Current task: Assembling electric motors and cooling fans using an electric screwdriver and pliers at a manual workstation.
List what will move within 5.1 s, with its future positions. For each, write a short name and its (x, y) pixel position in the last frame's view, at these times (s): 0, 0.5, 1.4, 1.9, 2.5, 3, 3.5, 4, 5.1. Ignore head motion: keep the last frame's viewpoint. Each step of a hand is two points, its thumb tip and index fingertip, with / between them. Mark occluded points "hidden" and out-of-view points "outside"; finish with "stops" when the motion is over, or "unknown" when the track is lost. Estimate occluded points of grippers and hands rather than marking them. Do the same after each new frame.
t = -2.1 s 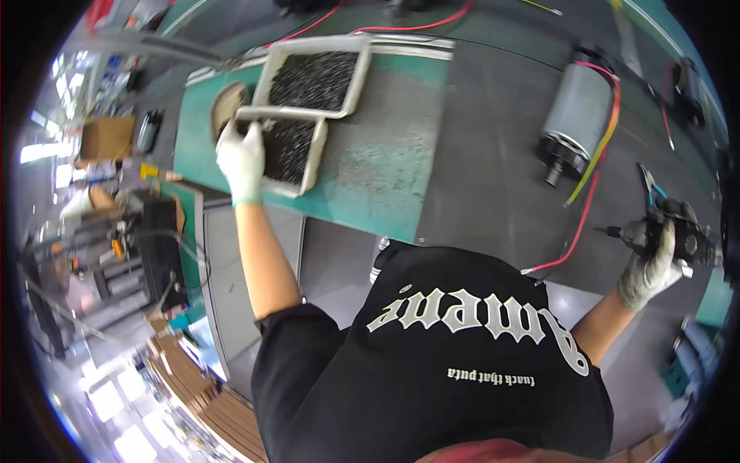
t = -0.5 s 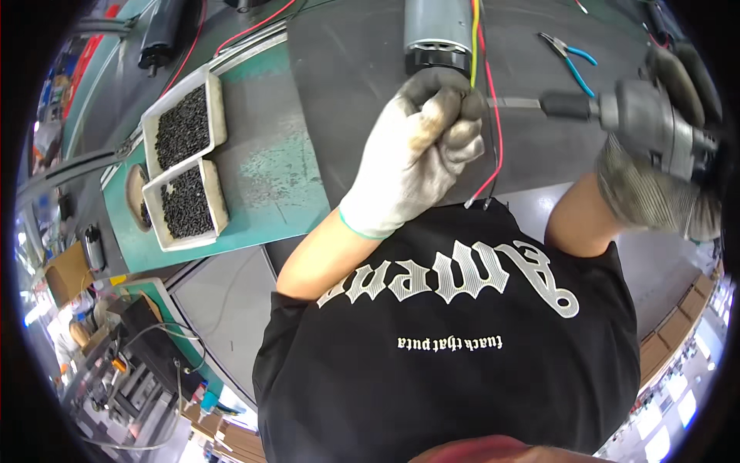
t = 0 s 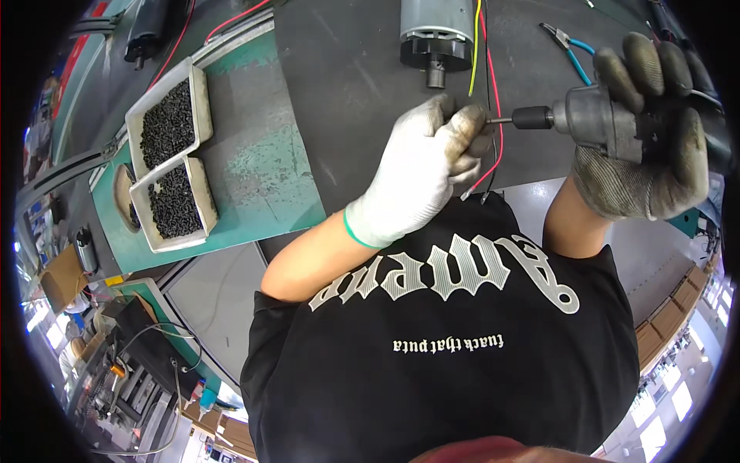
electric screwdriver: (624, 123) (584, 71) (560, 16) (652, 79) outside stops
blue-handled pliers: (571, 46) (571, 46) (571, 46) (571, 46) (568, 41) (595, 49) (574, 76) (580, 75) (644, 74)
gray motor with fan and wires: (437, 23) (437, 23) (437, 23) (437, 23) (437, 23) (437, 23) (437, 23) (437, 23) (489, 20)
small black retaining ring: hidden hidden hidden hidden hidden hidden (490, 52) (496, 43) (638, 27)
left hand: (467, 100)/(477, 122) (426, 73)/(449, 82) (436, 67)/(456, 78) (279, 137)/(267, 133) (133, 187)/(130, 189) (115, 212)/(113, 208) (463, 44)/(454, 3) (477, 29)/outside (543, 68)/outside
right hand: (685, 135)/(684, 75) (569, 39)/outside outside (629, 61)/(658, 68) (574, 54)/(580, 36) (595, 59)/(599, 51) (577, 95)/(569, 23) (589, 101)/(569, 22) (624, 107)/(585, 40)

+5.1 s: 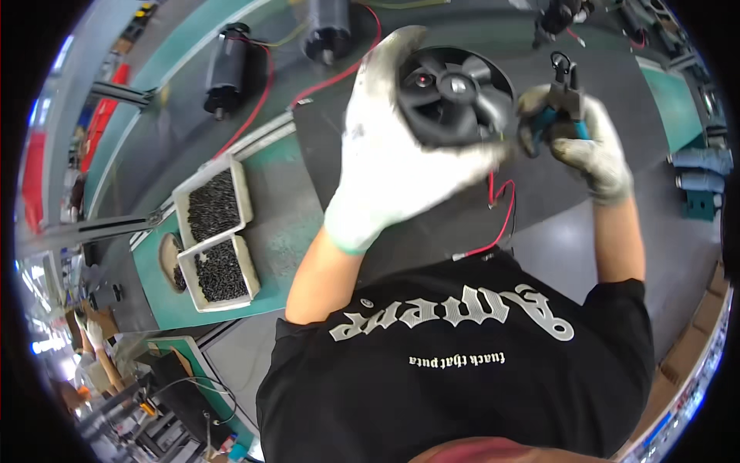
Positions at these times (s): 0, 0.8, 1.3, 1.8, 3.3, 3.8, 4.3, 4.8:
electric screwdriver: (560, 16) (560, 16) (560, 16) (560, 16) (571, 20) (598, 55) (571, 77) (569, 76)
blue-handled pliers: (564, 106) (556, 74) (533, 109) stops
gray motor with fan and wires: (454, 102) (455, 170) (463, 76) outside hidden hidden hidden hidden
left hand: (486, 140)/(414, 37) (497, 225)/(465, 139) (478, 175)/(461, 87) (318, 276)/(307, 255) (210, 194)/(205, 185) (342, 136)/(383, 109) (358, 143)/(394, 131) (333, 137)/(374, 129)
right hand: (561, 142)/(523, 97) (559, 77)/(552, 44) (456, 92)/(455, 64) outside (554, 31)/(546, 16) (574, 59)/(570, 39) (593, 83)/(577, 86) (608, 89)/(585, 111)

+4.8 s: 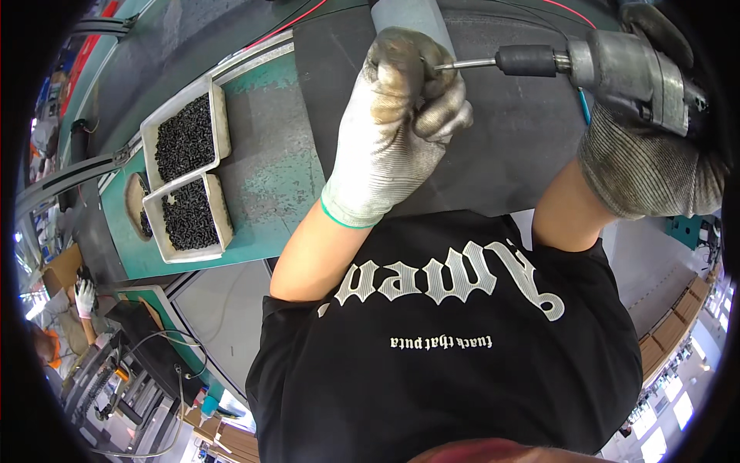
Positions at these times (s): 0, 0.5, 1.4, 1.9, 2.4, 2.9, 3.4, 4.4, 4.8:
electric screwdriver: (642, 83) (636, 120) (595, 109) (576, 112) (622, 96) (607, 96) (608, 110) (603, 105) (611, 96)
gray motor with fan and wires: (409, 19) (409, 19) (433, 82) (434, 81) (424, 48) (415, 52) stops
left hand: (371, 59)/(425, 61) (456, 96)/(465, 128) (435, 131)/(449, 123) (447, 130)/(447, 122) (438, 124)/(445, 126) (163, 208)/(157, 208) (173, 208)/(165, 208) (161, 208)/(157, 208) (173, 204)/(166, 199)

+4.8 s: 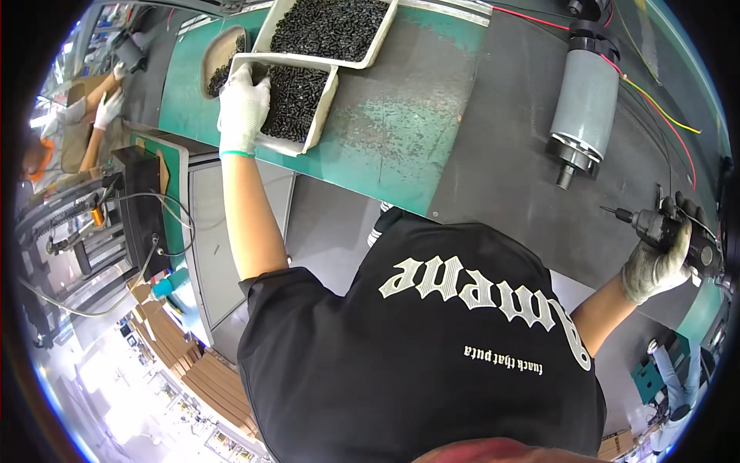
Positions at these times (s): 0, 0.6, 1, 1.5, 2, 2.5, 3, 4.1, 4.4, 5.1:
electric screwdriver: (676, 237) (702, 298) (707, 291) (703, 265) (666, 251) (670, 231) (652, 219) (716, 259) (723, 214) (723, 214)
blue-handled pliers: (660, 199) (660, 199) (660, 199) (660, 199) (660, 199) (660, 199) (660, 199) (660, 199) (660, 199) (680, 249)
gray motor with fan and wires: (585, 102) (585, 102) (585, 102) (585, 102) (585, 102) (576, 131) (579, 138) (578, 123) (591, 110) (591, 110)
small black screw: hidden (578, 156) (608, 181) hidden hidden hidden hidden hidden hidden hidden
left hand: (263, 77)/(257, 68) (545, 139)/(585, 143) (587, 162)/(608, 178) (583, 165)/(584, 169) (568, 198)/(560, 209) (549, 165)/(562, 177) (556, 173)/(563, 184) (566, 187)/(553, 175) (426, 130)/(416, 114) (236, 49)/(231, 40)

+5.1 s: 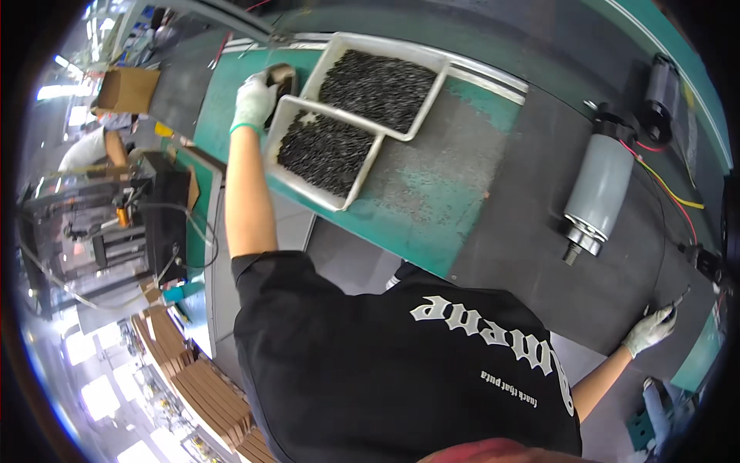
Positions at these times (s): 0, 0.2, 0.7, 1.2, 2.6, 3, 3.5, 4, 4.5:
blue-handled pliers: (671, 308) (673, 305) (694, 350) (693, 342) (648, 192) (674, 365) (670, 352) (672, 251) (684, 293)
gray motor with fan and wires: (601, 183) (601, 183) (601, 183) (601, 183) (598, 183) (636, 275) (623, 285) (586, 282) (634, 221)
left hand: (271, 86)/(267, 75) (260, 91)/(258, 77) (553, 139)/(554, 111) (653, 226)/(672, 225) (633, 110)/(592, 93) (617, 332)/(681, 237) (601, 346)/(667, 299) (577, 371)/(629, 312) (624, 270)/(667, 222)
right hand: (669, 302)/(673, 304) (667, 301)/(671, 302) (665, 283)/(698, 252) (669, 276)/(704, 242) (641, 161)/(636, 148) (653, 362)/(678, 308) (668, 374)/(688, 307) (666, 249)/(682, 232) (571, 236)/(608, 193)

